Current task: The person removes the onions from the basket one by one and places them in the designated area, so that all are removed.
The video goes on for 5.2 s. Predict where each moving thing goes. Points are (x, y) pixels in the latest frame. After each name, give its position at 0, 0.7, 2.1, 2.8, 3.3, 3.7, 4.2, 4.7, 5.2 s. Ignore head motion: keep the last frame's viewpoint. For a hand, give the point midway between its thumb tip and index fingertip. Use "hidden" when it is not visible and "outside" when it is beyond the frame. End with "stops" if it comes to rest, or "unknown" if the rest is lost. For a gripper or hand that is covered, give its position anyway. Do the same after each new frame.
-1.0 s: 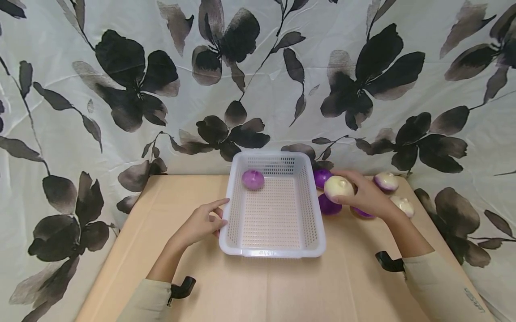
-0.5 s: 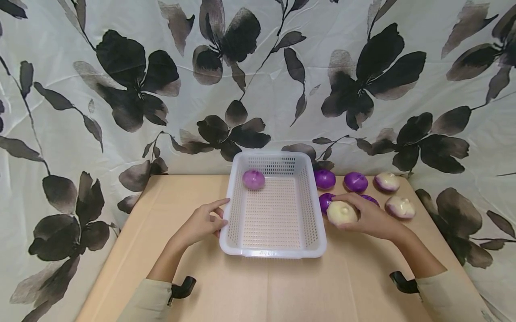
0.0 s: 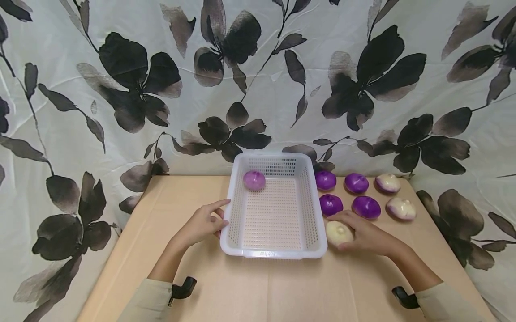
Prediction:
right hand: (332, 235) (331, 238) (334, 236) (337, 218) (301, 187) (277, 173) (263, 169) (257, 175) (254, 178)

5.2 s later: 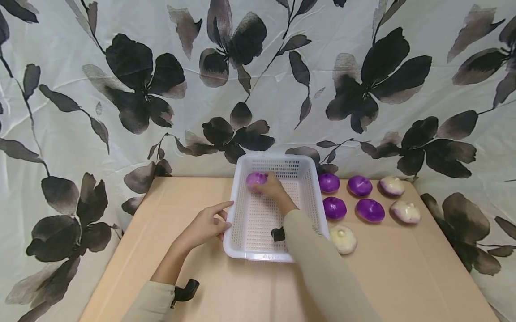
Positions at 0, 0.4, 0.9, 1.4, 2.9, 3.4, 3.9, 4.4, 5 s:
light purple peeled onion: (257, 182) (257, 182) (261, 178) (272, 161) (362, 210) (377, 234) stops
right hand: (257, 180) (256, 180) (260, 176) (270, 159) (360, 209) (375, 234) stops

